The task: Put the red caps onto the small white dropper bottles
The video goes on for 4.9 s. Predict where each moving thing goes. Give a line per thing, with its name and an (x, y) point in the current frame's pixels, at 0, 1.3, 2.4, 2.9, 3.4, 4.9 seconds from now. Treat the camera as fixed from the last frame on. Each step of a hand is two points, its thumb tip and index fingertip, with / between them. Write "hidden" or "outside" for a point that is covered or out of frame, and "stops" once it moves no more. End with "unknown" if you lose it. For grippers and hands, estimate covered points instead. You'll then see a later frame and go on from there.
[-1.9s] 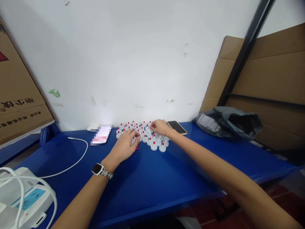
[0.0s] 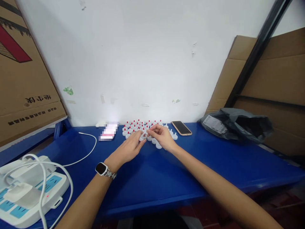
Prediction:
white dropper top: hidden hidden (153, 129) (136, 132) (143, 135) hidden
left hand: (145, 140)/(145, 139) (148, 135)/(146, 122) (147, 137)/(145, 131) (138, 135)/(138, 137) (145, 138)/(145, 139) (150, 130)/(149, 128)
right hand: (148, 131)/(150, 132) (159, 121)/(159, 125) (152, 125)/(154, 128) (142, 145)/(144, 143) (149, 127)/(150, 131) (160, 123)/(160, 125)

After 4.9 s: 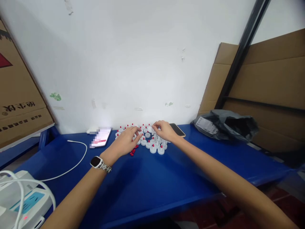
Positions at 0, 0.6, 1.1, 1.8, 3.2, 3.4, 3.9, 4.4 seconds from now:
white dropper top: hidden hidden hidden (136, 140) (140, 145) (142, 146) (149, 144) (153, 151)
small red cap: hidden hidden hidden hidden (143, 141) (144, 141) (149, 141) (153, 147)
left hand: (143, 135)/(142, 134) (139, 141)/(139, 142) (148, 145)/(148, 146) (140, 144)/(140, 141) (142, 149)/(141, 151) (145, 151)/(143, 153) (153, 151)/(152, 134) (155, 136)/(154, 132)
right hand: (154, 127)/(153, 129) (149, 132)/(151, 136) (159, 147)/(159, 145) (141, 136)/(139, 138) (143, 141)/(144, 143) (145, 143)/(146, 145) (150, 141)/(155, 143) (163, 121)/(162, 122)

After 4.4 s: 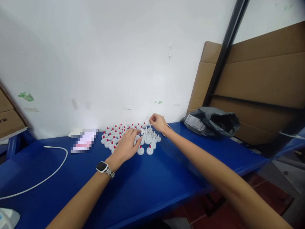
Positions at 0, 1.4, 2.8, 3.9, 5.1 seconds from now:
white dropper top: hidden hidden (127, 139) (113, 149) (122, 149)
left hand: (142, 136)/(142, 132) (138, 140)/(139, 140) (133, 141)/(133, 136) (117, 150)/(116, 152) (125, 154)/(128, 142)
right hand: (152, 120)/(151, 121) (144, 134)/(146, 133) (130, 134)/(131, 135) (120, 156)/(122, 154) (123, 143)/(128, 149)

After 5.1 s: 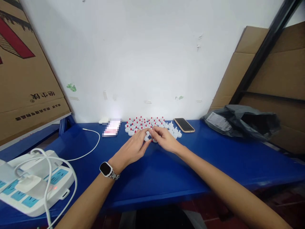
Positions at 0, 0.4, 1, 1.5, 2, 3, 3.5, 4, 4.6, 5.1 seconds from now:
white dropper top: hidden hidden hidden (162, 130) (148, 130) (151, 135) (153, 136) hidden hidden hidden
left hand: (151, 141)/(152, 131) (152, 139)/(152, 123) (160, 129)/(159, 127) (155, 131)/(156, 130) (152, 132)/(152, 130) (155, 138)/(153, 139) (156, 140)/(157, 138) (162, 132)/(159, 119) (158, 132)/(158, 129) (159, 131)/(159, 131)
right hand: (149, 130)/(152, 137) (150, 129)/(151, 136) (168, 124)/(167, 126) (161, 127)/(162, 129) (153, 127)/(151, 126) (155, 128)/(155, 130) (157, 130)/(161, 136) (164, 120)/(165, 126) (164, 128)/(165, 130) (168, 121)/(168, 121)

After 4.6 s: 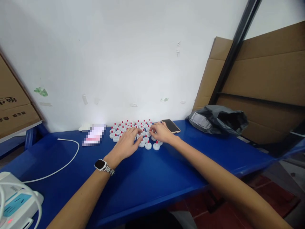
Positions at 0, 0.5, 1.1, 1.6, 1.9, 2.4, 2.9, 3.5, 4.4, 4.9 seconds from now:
white dropper top: hidden (156, 126) (138, 134) (121, 137) (125, 138) (131, 140) (134, 142) (140, 151) (148, 147) hidden
white dropper top: hidden hidden hidden hidden hidden hidden hidden hidden (160, 137) (127, 138)
small red cap: hidden hidden hidden hidden (130, 138) (133, 135) (137, 140) (141, 147) hidden hidden
left hand: (143, 137)/(143, 134) (144, 136)/(145, 135) (140, 138)/(139, 130) (124, 138)/(125, 134) (127, 140)/(129, 137) (134, 143)/(136, 141) (135, 145)/(137, 144) (134, 150)/(133, 147) (151, 137)/(149, 137) (131, 142)/(132, 136)
right hand: (150, 132)/(151, 133) (155, 124)/(155, 124) (142, 129)/(141, 129) (129, 148)/(131, 146) (131, 139)/(131, 139) (133, 133)/(134, 135) (136, 138)/(138, 142) (141, 148)/(142, 148) (161, 135)/(160, 137) (139, 138)/(137, 137)

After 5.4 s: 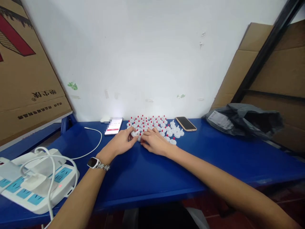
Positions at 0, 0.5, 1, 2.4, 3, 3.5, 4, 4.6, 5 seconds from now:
white dropper top: (135, 134) (145, 136) (149, 136) hidden hidden hidden hidden hidden hidden
white dropper top: hidden hidden hidden (178, 131) (146, 127) (142, 131) (149, 132) (151, 132) (148, 130)
left hand: (139, 136)/(138, 134) (150, 139)/(147, 139) (152, 139)/(151, 138) (164, 135)/(160, 126) (148, 131)/(149, 124) (145, 133)/(146, 133) (151, 135)/(150, 135) (153, 136)/(154, 133) (152, 136)/(151, 125)
right hand: (142, 143)/(143, 144) (149, 128)/(150, 130) (150, 129)/(155, 135) (179, 130)/(178, 132) (158, 128)/(157, 130) (148, 135)/(149, 136) (151, 125)/(150, 127) (153, 126)/(157, 134) (152, 126)/(155, 132)

